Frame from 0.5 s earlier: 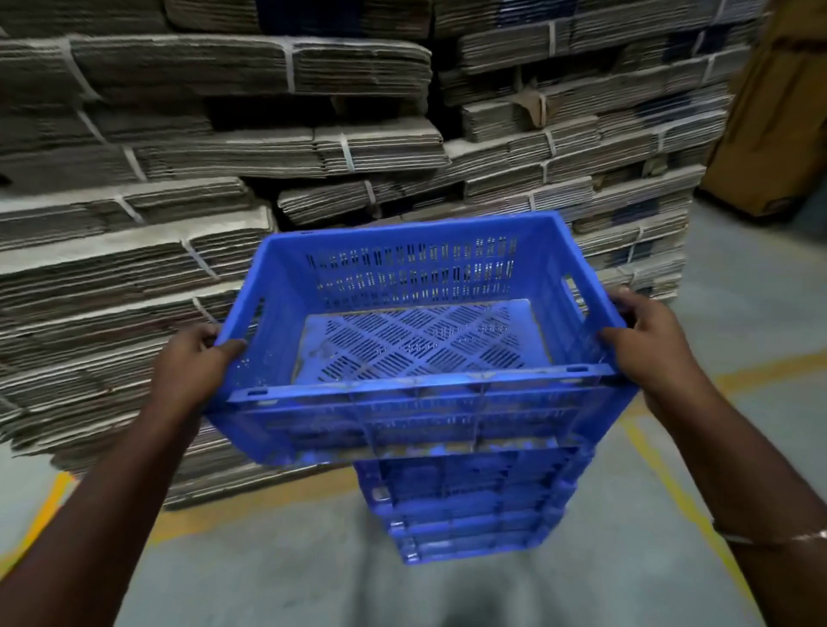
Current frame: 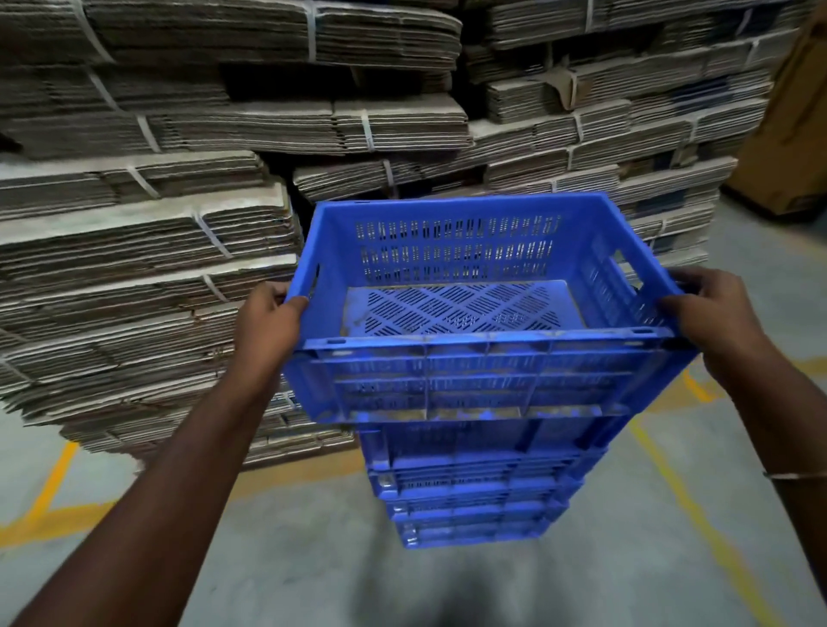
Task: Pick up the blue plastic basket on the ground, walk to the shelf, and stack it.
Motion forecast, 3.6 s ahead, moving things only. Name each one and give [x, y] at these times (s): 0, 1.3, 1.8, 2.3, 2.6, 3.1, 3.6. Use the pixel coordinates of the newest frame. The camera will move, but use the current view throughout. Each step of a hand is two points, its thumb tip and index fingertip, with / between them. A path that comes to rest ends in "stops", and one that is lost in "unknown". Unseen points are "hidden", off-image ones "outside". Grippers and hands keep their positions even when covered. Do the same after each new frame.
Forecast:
blue plastic basket: [478, 308] [513, 308] stops
left hand: [304, 295]/[304, 296] [356, 330]/[364, 309] [362, 331]/[377, 310] [353, 332]/[367, 321] [350, 330]/[364, 316] [377, 318]/[349, 288] [440, 341]/[414, 343]
right hand: [661, 309]/[649, 276] [686, 302]/[678, 294] [687, 294]/[687, 296] [688, 305]/[680, 297] [688, 304]/[681, 297] [691, 299]/[693, 270] [657, 320]/[649, 324]

